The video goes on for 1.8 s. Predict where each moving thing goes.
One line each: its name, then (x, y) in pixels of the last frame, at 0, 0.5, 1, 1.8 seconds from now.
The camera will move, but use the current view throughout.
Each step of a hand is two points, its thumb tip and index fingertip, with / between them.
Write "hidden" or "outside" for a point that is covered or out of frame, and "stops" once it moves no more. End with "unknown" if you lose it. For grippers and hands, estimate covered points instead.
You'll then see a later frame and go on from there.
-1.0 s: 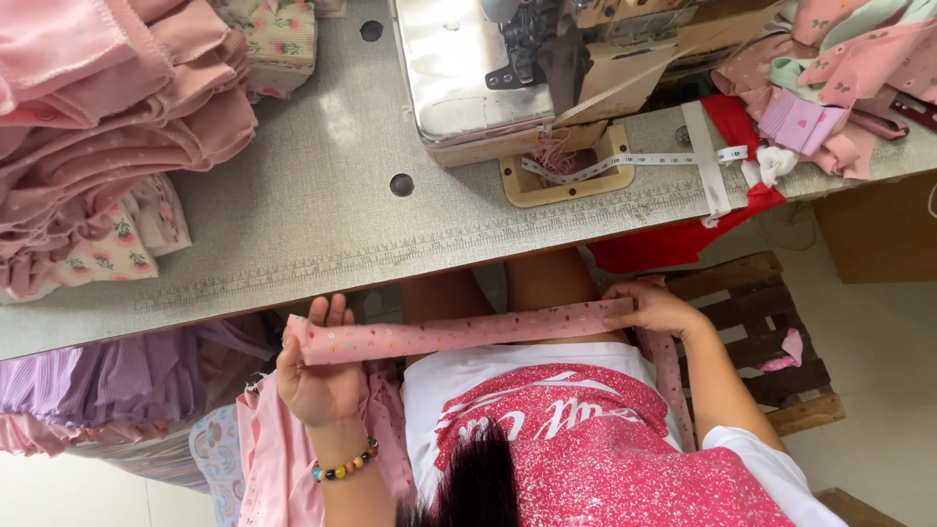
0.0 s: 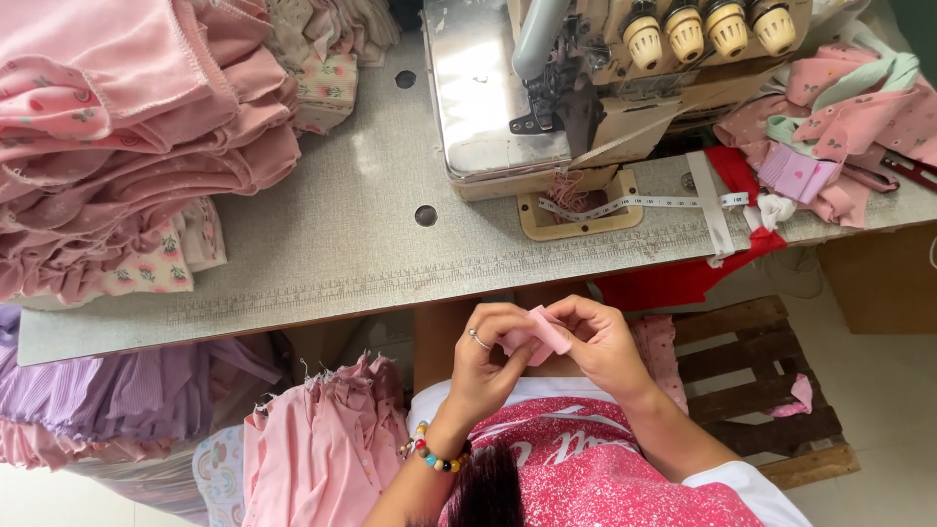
left hand: (538, 341)/(533, 323) (539, 334)/(523, 303) (534, 333)/(528, 326) (545, 351)/(536, 297)
right hand: (533, 329)/(526, 326) (538, 331)/(539, 315) stops

